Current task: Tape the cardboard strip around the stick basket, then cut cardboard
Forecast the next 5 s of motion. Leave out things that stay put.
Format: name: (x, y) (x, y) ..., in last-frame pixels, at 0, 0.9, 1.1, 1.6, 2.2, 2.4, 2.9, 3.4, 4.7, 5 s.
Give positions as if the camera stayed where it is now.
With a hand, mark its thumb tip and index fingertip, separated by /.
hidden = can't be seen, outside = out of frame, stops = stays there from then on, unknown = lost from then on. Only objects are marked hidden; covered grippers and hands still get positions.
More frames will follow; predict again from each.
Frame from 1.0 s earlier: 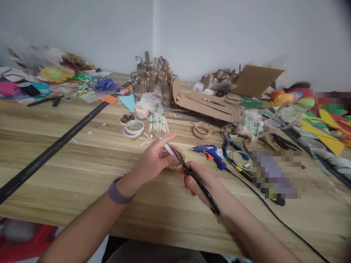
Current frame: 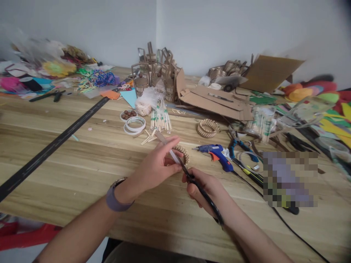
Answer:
long cardboard strip with white tape patches: (170, 150) (173, 147) (175, 149) (176, 150) (175, 154) (177, 156) (179, 158) (179, 158) (181, 162) (183, 166)
left hand: (181, 166)/(182, 139) (179, 151)/(175, 162) (182, 155)/(178, 165) (183, 156)/(178, 167) (176, 150)/(173, 164) (178, 152)/(174, 167) (181, 157)/(175, 172) (182, 158)/(177, 173) (180, 159)/(175, 175) (184, 166)/(178, 182)
right hand: (185, 184)/(185, 185) (182, 185)/(186, 185) (184, 189)/(185, 183) (184, 185)/(188, 187) (182, 189)/(186, 187) (186, 191)/(186, 188) (190, 190)/(187, 188) (189, 189)/(188, 189) (190, 190)/(184, 190) (197, 190)/(186, 189)

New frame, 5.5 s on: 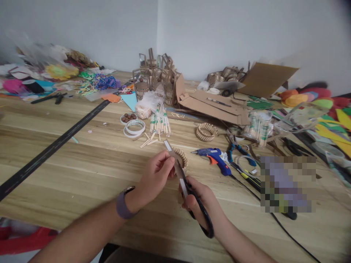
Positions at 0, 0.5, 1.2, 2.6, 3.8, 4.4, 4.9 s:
left hand: (174, 158)/(170, 169) (174, 159)/(170, 171) (177, 163)/(174, 175) (176, 160)/(173, 171) (180, 166)/(175, 178) (171, 155)/(167, 168) (176, 162)/(171, 174)
right hand: (189, 197)/(184, 197) (183, 199)/(184, 199) (192, 197)/(183, 195) (181, 197)/(183, 194) (190, 198)/(185, 196) (185, 203)/(184, 199) (189, 201)/(182, 196)

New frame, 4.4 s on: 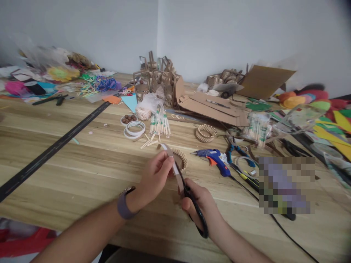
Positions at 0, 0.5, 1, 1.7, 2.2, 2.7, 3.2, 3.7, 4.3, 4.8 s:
long cardboard strip with white tape patches: (176, 170) (178, 171) (179, 171) (182, 175) (179, 177) (180, 180) (181, 180) (181, 181) (182, 184) (183, 185)
left hand: (171, 156)/(167, 169) (176, 163)/(171, 175) (176, 164)/(172, 175) (181, 169)/(175, 181) (172, 158)/(169, 172) (172, 161)/(168, 174) (173, 161)/(168, 173) (173, 161)/(168, 174) (176, 165)/(171, 178) (177, 166)/(172, 179)
right hand: (184, 203)/(184, 199) (188, 201)/(181, 196) (187, 200)/(182, 197) (190, 199)/(182, 195) (185, 198)/(183, 198) (190, 199)/(179, 197) (191, 196)/(178, 196) (192, 197)/(180, 198) (194, 199)/(180, 197) (190, 197)/(182, 199)

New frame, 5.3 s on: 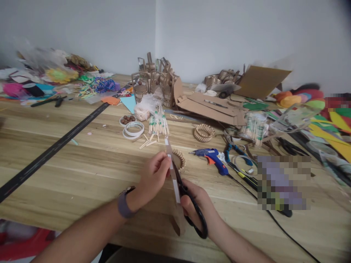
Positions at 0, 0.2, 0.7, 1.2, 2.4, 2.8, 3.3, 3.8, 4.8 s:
long cardboard strip with white tape patches: (175, 186) (176, 188) (181, 192) (184, 195) (182, 197) (182, 198) (184, 201) (182, 203) (186, 207)
left hand: (169, 156)/(165, 169) (171, 159)/(166, 171) (174, 164)/(169, 177) (177, 167)/(172, 180) (172, 160)/(169, 171) (173, 161)/(170, 171) (176, 166)/(173, 175) (172, 158)/(169, 168) (177, 165)/(173, 173)
right hand: (184, 199)/(178, 200) (185, 199)/(175, 196) (189, 195)/(178, 197) (189, 193)/(177, 194) (185, 196)/(179, 198) (185, 196)/(183, 199) (188, 194)/(181, 196) (185, 197)/(177, 195) (187, 193)/(180, 195)

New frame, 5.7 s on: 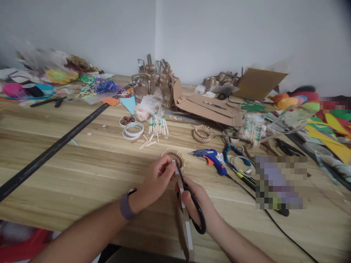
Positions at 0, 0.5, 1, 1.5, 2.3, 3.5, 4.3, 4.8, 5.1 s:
black-handled scissors: (188, 191) (185, 191) (216, 186) (219, 185) stops
long cardboard strip with white tape patches: (185, 209) (185, 210) (173, 214) (171, 212) (163, 223) (190, 179) (225, 174) (227, 177) (223, 176)
short cardboard offcut: hidden hidden (215, 221) (215, 245) hidden hidden hidden hidden hidden
left hand: (175, 162)/(170, 173) (176, 164)/(172, 174) (171, 161)/(167, 171) (167, 156)/(163, 163) (162, 151)/(156, 158) (176, 167)/(173, 171) (179, 174)/(184, 172) (179, 172)/(179, 171) (176, 175)/(175, 179)
right hand: (184, 193)/(177, 195) (186, 191)/(178, 194) (202, 177)/(206, 175) (215, 203)/(213, 206) (202, 222)/(188, 209) (192, 182)/(203, 190) (188, 171)/(194, 181) (189, 172)/(195, 185) (185, 173)/(189, 187)

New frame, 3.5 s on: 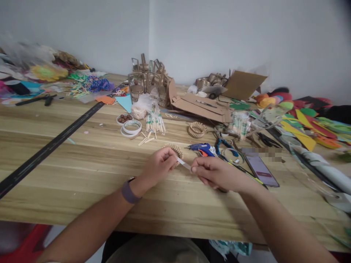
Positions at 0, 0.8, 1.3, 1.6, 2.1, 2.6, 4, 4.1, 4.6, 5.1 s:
long cardboard strip with white tape patches: (189, 167) (218, 161) (220, 163) (217, 163) (221, 178) (221, 170) (212, 172) (212, 172) (207, 167) (209, 172)
small white tape backing piece: hidden hidden hidden hidden hidden hidden (189, 170) (190, 171) (201, 149) (222, 146)
left hand: (176, 158)/(173, 162) (179, 165)/(183, 162) (178, 163)/(178, 162) (176, 166)/(175, 170) (175, 166)/(175, 168) (174, 165)/(173, 168) (175, 170)/(175, 173) (175, 171)/(175, 173) (171, 163)/(170, 164) (172, 163)/(171, 165)
right hand: (191, 169)/(200, 176) (186, 161)/(192, 170) (187, 163)/(193, 173) (184, 163)/(188, 176) (179, 165)/(182, 174) (182, 165)/(180, 166) (182, 166)/(180, 171) (182, 166)/(181, 172) (207, 149)/(205, 153) (225, 149)/(221, 149)

